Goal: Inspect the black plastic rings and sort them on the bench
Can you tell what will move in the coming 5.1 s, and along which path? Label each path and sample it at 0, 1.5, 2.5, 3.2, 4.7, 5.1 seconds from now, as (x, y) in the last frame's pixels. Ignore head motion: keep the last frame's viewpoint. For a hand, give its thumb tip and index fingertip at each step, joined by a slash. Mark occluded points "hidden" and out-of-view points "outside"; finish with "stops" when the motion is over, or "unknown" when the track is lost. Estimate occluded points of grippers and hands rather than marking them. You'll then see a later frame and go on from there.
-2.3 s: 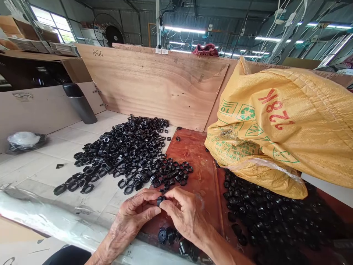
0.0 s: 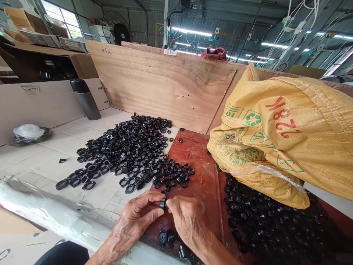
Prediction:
black plastic ring: (163, 203) (164, 235) stops
left hand: (162, 208)/(165, 198) (156, 197)/(159, 191) (165, 196)/(165, 189) (165, 201)/(167, 194) (164, 198)/(166, 193) (164, 202)/(168, 197)
right hand: (170, 198)/(171, 214) (170, 206)/(162, 199) (171, 199)/(167, 188) (166, 201)/(169, 192) (164, 206)/(170, 215) (168, 205)/(166, 201)

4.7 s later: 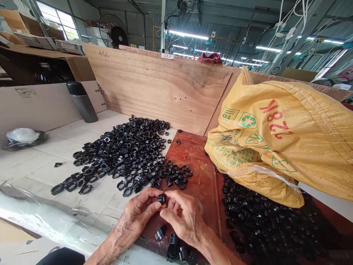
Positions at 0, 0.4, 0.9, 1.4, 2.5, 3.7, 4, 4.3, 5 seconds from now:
black plastic ring: (162, 199) (164, 202) (168, 223) stops
black plastic ring: hidden hidden (160, 192) (157, 201) (162, 198) (162, 202) stops
left hand: (162, 201)/(164, 195) (162, 205)/(166, 199) (164, 200)/(158, 206) (164, 208)/(164, 199) (159, 199)/(159, 194) (162, 203)/(164, 198) (161, 205)/(165, 199) (160, 202)/(163, 198) (160, 206)/(165, 200)
right hand: (162, 208)/(168, 217) (166, 208)/(164, 204) (184, 193)/(182, 185) (175, 205)/(169, 196) (163, 204)/(164, 194) (166, 206)/(163, 194) (166, 205)/(165, 195) (166, 203)/(170, 215) (166, 202)/(164, 206)

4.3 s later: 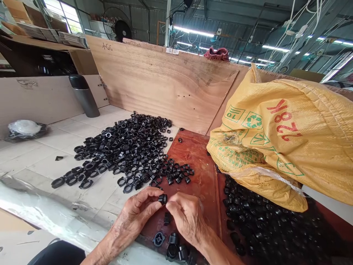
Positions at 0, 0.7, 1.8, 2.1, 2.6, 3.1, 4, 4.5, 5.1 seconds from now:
black plastic ring: (163, 199) (163, 200) (165, 203) (163, 203) (167, 226) stops
black plastic ring: hidden hidden (159, 190) (159, 190) (159, 190) (160, 197) (154, 197) (152, 197) (156, 196)
left hand: (161, 201)/(164, 196) (160, 204)/(165, 198) (159, 205)/(163, 199) (159, 204)/(163, 199) (165, 206)/(154, 221) (158, 199)/(162, 196) (156, 198)/(158, 190) (154, 201)/(158, 192) (157, 200)/(157, 194)
right hand: (167, 202)/(170, 214) (167, 200)/(164, 205) (166, 203)/(164, 204) (166, 207)/(165, 205) (172, 200)/(167, 197) (172, 196)/(167, 190) (167, 197)/(162, 182) (166, 194)/(160, 178) (167, 194)/(164, 187)

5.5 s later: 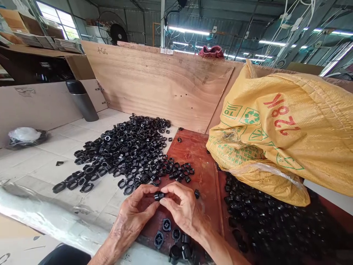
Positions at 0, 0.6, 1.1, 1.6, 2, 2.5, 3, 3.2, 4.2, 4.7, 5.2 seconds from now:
left hand: (157, 201)/(159, 192) (159, 205)/(161, 199) (160, 205)/(163, 201) (159, 204)/(161, 198) (159, 205)/(161, 197) (159, 203)/(161, 196) (159, 205)/(163, 198) (159, 207)/(163, 201) (159, 204)/(162, 197) stops
right hand: (163, 200)/(161, 194) (163, 201)/(165, 204) (163, 200)/(165, 208) (167, 201)/(164, 194) (164, 201)/(164, 200) (165, 201)/(162, 197) (163, 204)/(163, 197) (164, 200)/(170, 211) (166, 200)/(165, 206) (163, 204)/(166, 208) (165, 202)/(164, 201)

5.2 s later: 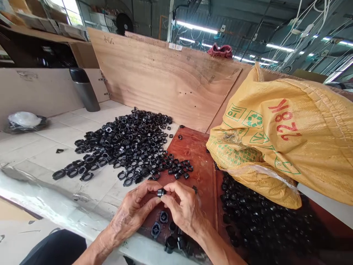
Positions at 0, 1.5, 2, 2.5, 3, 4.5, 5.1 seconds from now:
handful of black plastic rings: (171, 236) (178, 221) outside outside hidden hidden hidden
cluster of loose black plastic rings: hidden hidden hidden (138, 171) (138, 171) (153, 194) (149, 194)
left hand: (158, 195)/(162, 189) (172, 220)/(186, 203) (142, 260)/(150, 243) outside/(113, 263) (138, 195)/(122, 172) (112, 162)/(99, 154) (136, 196)/(134, 184)
right hand: (164, 195)/(163, 194) (165, 255)/(182, 196) outside/(135, 241) outside (187, 173)/(192, 158) (166, 200)/(167, 188) (161, 212)/(157, 203)

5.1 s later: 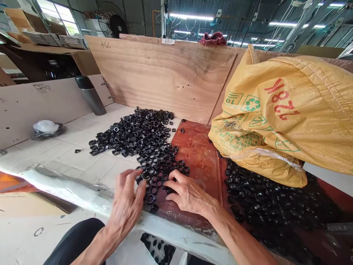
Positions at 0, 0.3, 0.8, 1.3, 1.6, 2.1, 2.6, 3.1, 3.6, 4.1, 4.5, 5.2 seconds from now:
cluster of loose black plastic rings: (156, 179) (154, 169) stops
black plastic ring: hidden hidden (166, 194) (163, 185) (163, 187) (163, 188) (162, 189) (161, 189) (161, 188) (161, 189) (163, 191) (166, 208)
left hand: (146, 182)/(143, 172) (147, 206)/(149, 206) (162, 198)/(166, 193) (162, 191)/(161, 186) (162, 190)/(162, 184) (162, 193)/(162, 186) (161, 192)/(163, 185) (159, 192)/(161, 185) (158, 191)/(159, 184) (160, 191)/(162, 185) (160, 196)/(163, 189) (147, 197)/(144, 200)
right hand: (169, 195)/(165, 188) (159, 210)/(154, 209) (174, 197)/(168, 195) (170, 189)/(169, 183) (166, 190)/(165, 185) (165, 189)/(163, 184) (166, 186)/(166, 189) (163, 191)/(166, 187) (162, 195)/(168, 198) (166, 191)/(164, 189) (165, 190)/(165, 193) (187, 192)/(187, 190)

